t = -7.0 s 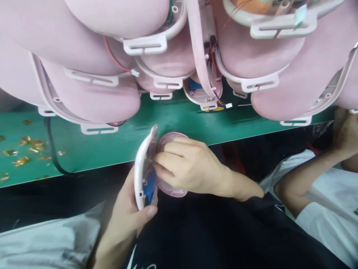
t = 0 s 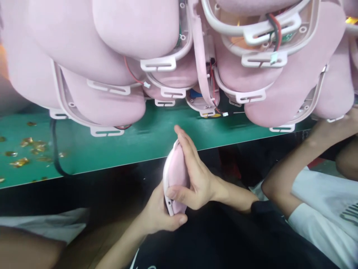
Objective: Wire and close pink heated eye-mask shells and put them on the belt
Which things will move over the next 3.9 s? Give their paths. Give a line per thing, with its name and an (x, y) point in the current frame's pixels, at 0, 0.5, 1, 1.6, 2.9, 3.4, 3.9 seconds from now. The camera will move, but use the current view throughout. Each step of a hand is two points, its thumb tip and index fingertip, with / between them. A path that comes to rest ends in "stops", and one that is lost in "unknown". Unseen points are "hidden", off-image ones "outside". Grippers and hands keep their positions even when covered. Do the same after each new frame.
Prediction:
pink eye-mask shell: (176, 178) (166, 173) (169, 172) (169, 172) (99, 188) (168, 143) (175, 150)
left hand: (188, 218)/(189, 185) (178, 215)/(182, 181) (180, 217)/(176, 166) (178, 217)/(177, 168) unknown
right hand: (160, 196)/(182, 133) (174, 190)/(175, 135) (178, 190)/(175, 136) (178, 182)/(175, 135) (161, 198)/(136, 150) (183, 150)/(178, 131) (190, 168)/(190, 135)

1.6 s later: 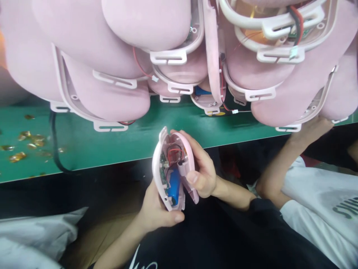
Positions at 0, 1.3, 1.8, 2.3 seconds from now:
pink eye-mask shell: (173, 170) (110, 185) (174, 141) (181, 147)
right hand: (183, 180)/(179, 133) (170, 196)/(148, 146) (189, 148)/(184, 129) (198, 166)/(199, 133)

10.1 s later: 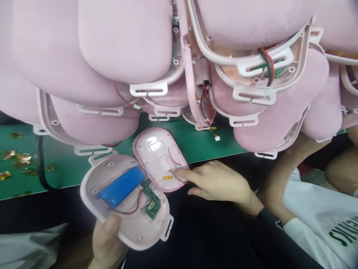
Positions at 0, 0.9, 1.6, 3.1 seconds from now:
left hand: (116, 206)/(118, 174) (120, 209)/(135, 180) (119, 210)/(137, 183) (126, 207)/(139, 171)
right hand: (191, 187)/(177, 174) (159, 201)/(160, 203) (155, 202)/(156, 203) (157, 190)/(166, 179)

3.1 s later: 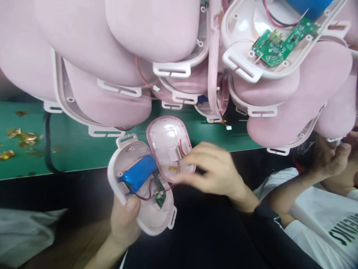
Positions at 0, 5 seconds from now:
pink eye-mask shell base with battery: (142, 187) (159, 216)
pink padded shell cover: (170, 148) (161, 219)
right hand: (169, 177)/(176, 167) (158, 239)/(140, 199)

